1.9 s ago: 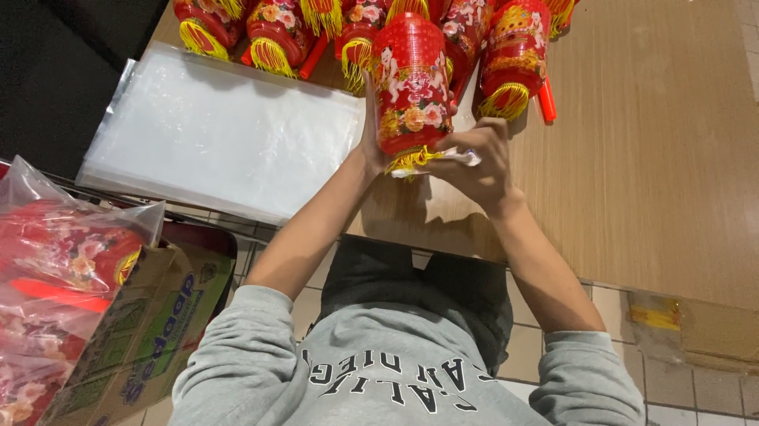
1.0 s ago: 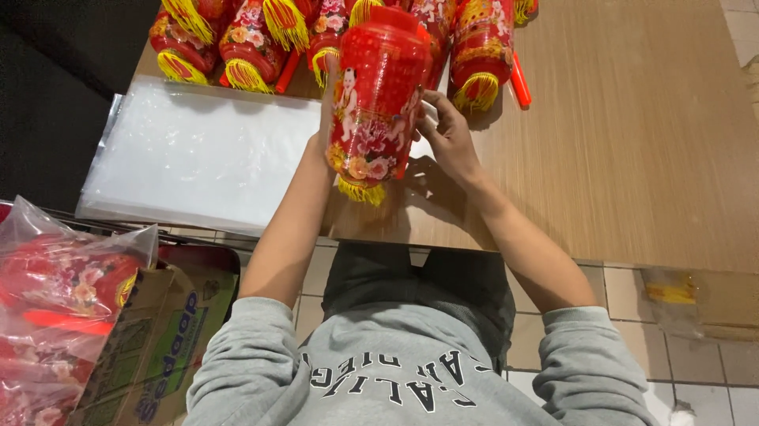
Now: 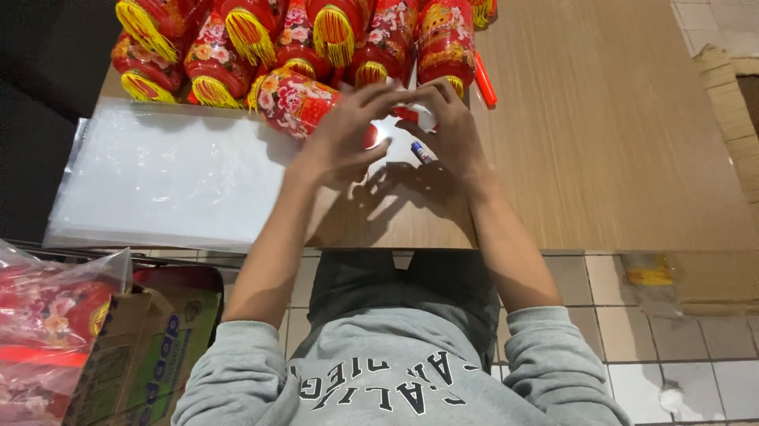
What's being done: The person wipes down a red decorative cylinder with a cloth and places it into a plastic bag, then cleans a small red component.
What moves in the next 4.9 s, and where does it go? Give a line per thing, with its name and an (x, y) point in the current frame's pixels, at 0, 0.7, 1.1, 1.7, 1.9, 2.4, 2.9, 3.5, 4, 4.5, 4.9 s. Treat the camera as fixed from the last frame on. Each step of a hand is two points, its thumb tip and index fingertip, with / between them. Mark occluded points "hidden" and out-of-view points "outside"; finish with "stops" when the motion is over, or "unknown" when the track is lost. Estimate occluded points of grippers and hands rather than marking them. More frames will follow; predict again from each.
white wiping cloth: (421, 116) (427, 111) (466, 93) (408, 112) (417, 120) (423, 120) (423, 122) (428, 120) (433, 118) (417, 116) (472, 100)
red plastic handle tube: (406, 114) (401, 113) (428, 119) (414, 115) (418, 118) (418, 120) (415, 120) (420, 118) (419, 116) (412, 114) (422, 109)
left hand: (390, 141)/(410, 91) (403, 124)/(401, 105) (396, 120)/(395, 110) (394, 120)/(398, 113) (397, 119)/(400, 115) (402, 121)/(400, 115) (399, 120)/(395, 116) (398, 117)/(400, 115) (405, 123)/(401, 107) (401, 120)/(393, 104) (402, 122)/(392, 105)
right hand: (400, 122)/(409, 96) (404, 120)/(434, 113) (445, 119)/(480, 86) (407, 127)/(402, 107) (405, 129)/(400, 103) (407, 128)/(410, 109) (405, 128)/(409, 108) (415, 125)/(422, 110) (418, 122)/(421, 103) (411, 121)/(408, 110) (470, 97)/(469, 83)

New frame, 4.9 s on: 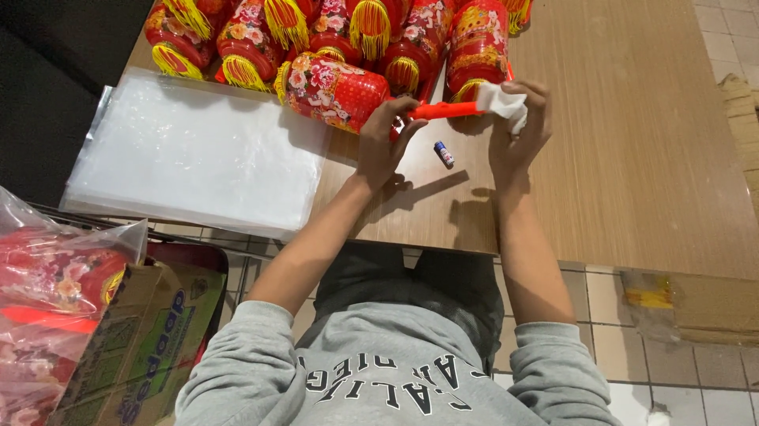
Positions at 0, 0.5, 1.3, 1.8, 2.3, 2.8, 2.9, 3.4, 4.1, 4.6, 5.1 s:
white wiping cloth: (503, 105) (457, 117) (460, 122) (456, 121) (476, 112) (500, 101) (504, 101) (502, 100) (456, 120) (508, 97) (482, 91)
red plastic handle tube: (451, 110) (445, 109) (441, 118) (440, 119) (445, 107) (449, 101) (450, 98) (444, 94) (435, 115) (449, 98) (450, 97)
left hand: (427, 120)/(420, 103) (423, 114)/(423, 98) (432, 125)/(423, 109) (434, 127)/(425, 111) (420, 114)/(414, 97) (414, 110)/(413, 97) (412, 108)/(409, 95) (411, 112)/(403, 99) (424, 122)/(427, 106) (410, 110)/(413, 94) (409, 110)/(406, 96)
right hand: (503, 102)/(502, 88) (455, 113)/(449, 98) (435, 126)/(441, 103) (436, 124)/(436, 108) (456, 113)/(458, 95) (484, 96)/(494, 86) (486, 94)/(494, 86) (484, 91)/(495, 83) (435, 119)/(440, 103) (509, 91)/(508, 96) (497, 96)/(489, 76)

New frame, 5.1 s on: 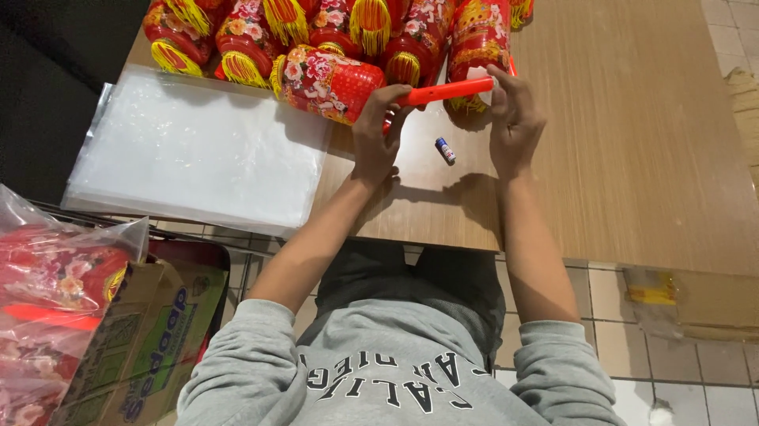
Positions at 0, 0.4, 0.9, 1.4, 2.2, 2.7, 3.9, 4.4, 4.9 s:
white wiping cloth: (484, 85) (496, 99) (512, 87) (448, 118) (463, 127) (447, 137) stops
red plastic handle tube: (451, 91) (455, 93) (447, 93) (431, 106) (448, 97) (441, 119) (446, 112) (447, 110) (441, 114)
left hand: (409, 105)/(406, 91) (417, 112)/(418, 99) (414, 105)/(419, 91) (429, 115)/(436, 106) (412, 107)/(415, 90) (410, 118)/(409, 110) (415, 118)/(410, 109) (420, 117)/(417, 104) (425, 117)/(420, 104)
right hand: (499, 90)/(491, 70) (491, 87)/(493, 82) (506, 80)/(511, 76) (436, 115)/(438, 104) (448, 135)/(466, 107) (450, 127)/(452, 118) (440, 122)/(461, 95) (450, 123)/(457, 90) (449, 111)/(447, 100)

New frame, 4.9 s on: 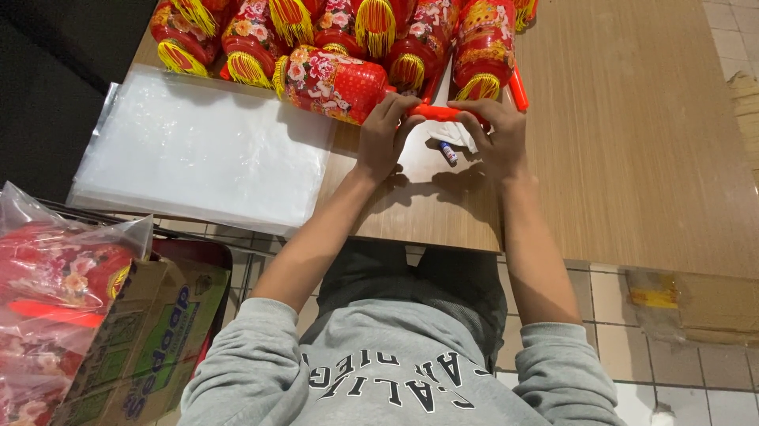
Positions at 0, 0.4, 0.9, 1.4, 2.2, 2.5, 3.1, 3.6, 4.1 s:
red plastic handle tube: (445, 114) (472, 101) (409, 106) (425, 114) (397, 98) (393, 125) (387, 139) (413, 115) (422, 120)
small blue battery: (448, 153) (448, 153) (448, 151) (456, 114) hidden hidden (405, 104) (446, 113) (446, 120)
small red handle cap with wire: (414, 111) (418, 131) (423, 177) stops
left hand: (428, 116)/(423, 103) (433, 126)/(417, 131) (417, 114)/(424, 105) (432, 122)/(428, 105) (396, 107)/(397, 94) (395, 126)/(393, 116) (391, 136)/(388, 136) (423, 119)/(410, 104) (430, 127)/(420, 110)
right hand: (453, 110)/(451, 100) (460, 105)/(480, 98) (441, 129)/(451, 122) (450, 120)/(462, 110) (433, 90)/(431, 80) (409, 113)/(397, 90) (402, 106)/(411, 94) (443, 115)/(442, 104) (427, 134)/(437, 110)

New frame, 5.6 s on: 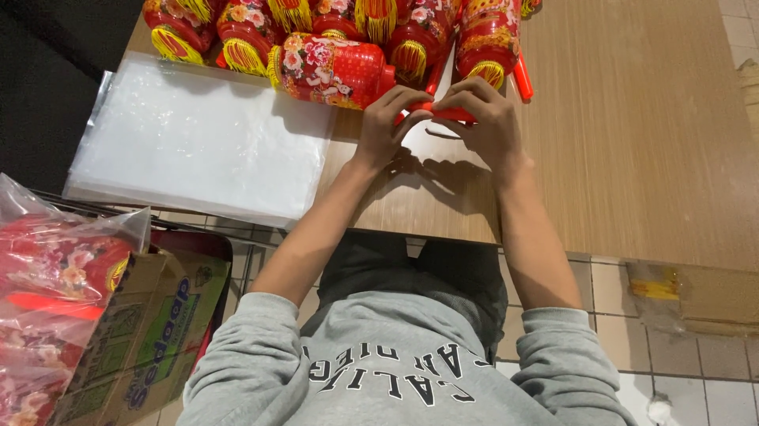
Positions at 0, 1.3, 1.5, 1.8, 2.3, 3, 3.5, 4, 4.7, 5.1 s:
left hand: (431, 114)/(429, 95) (435, 113)/(437, 99) (432, 107)/(434, 94) (434, 107)/(435, 95) (431, 104)/(431, 90) (433, 111)/(435, 96) (435, 114)/(433, 100) (440, 122)/(445, 106) stops
right hand: (432, 116)/(439, 104) (443, 105)/(443, 118) (436, 116)/(448, 90) (452, 96)/(452, 108) (439, 110)/(453, 96) (443, 112)/(451, 114) (447, 104)/(450, 122) (445, 119)/(442, 119) (443, 125)/(448, 118) (444, 125)/(449, 119)

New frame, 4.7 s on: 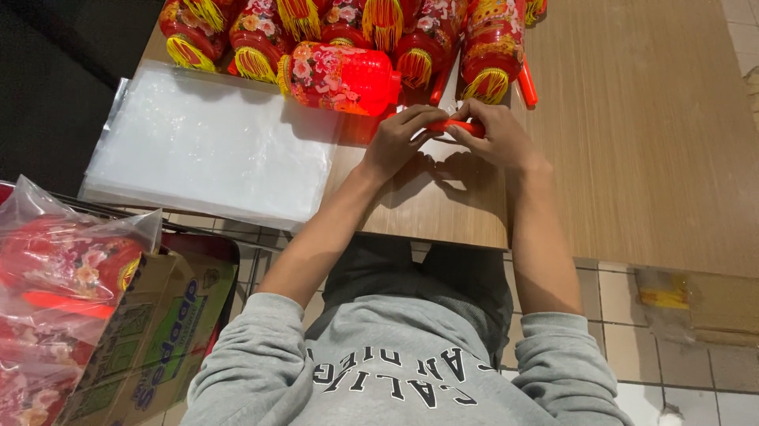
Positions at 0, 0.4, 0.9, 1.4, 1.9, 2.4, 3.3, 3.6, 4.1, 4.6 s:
left hand: (443, 129)/(450, 115) (441, 130)/(448, 116) (443, 129)/(447, 115) (443, 129)/(446, 116) (441, 129)/(447, 115) (441, 130)/(446, 116) (440, 130)/(444, 109) (447, 130)/(442, 110) (448, 133)/(436, 117) (448, 136)/(431, 120)

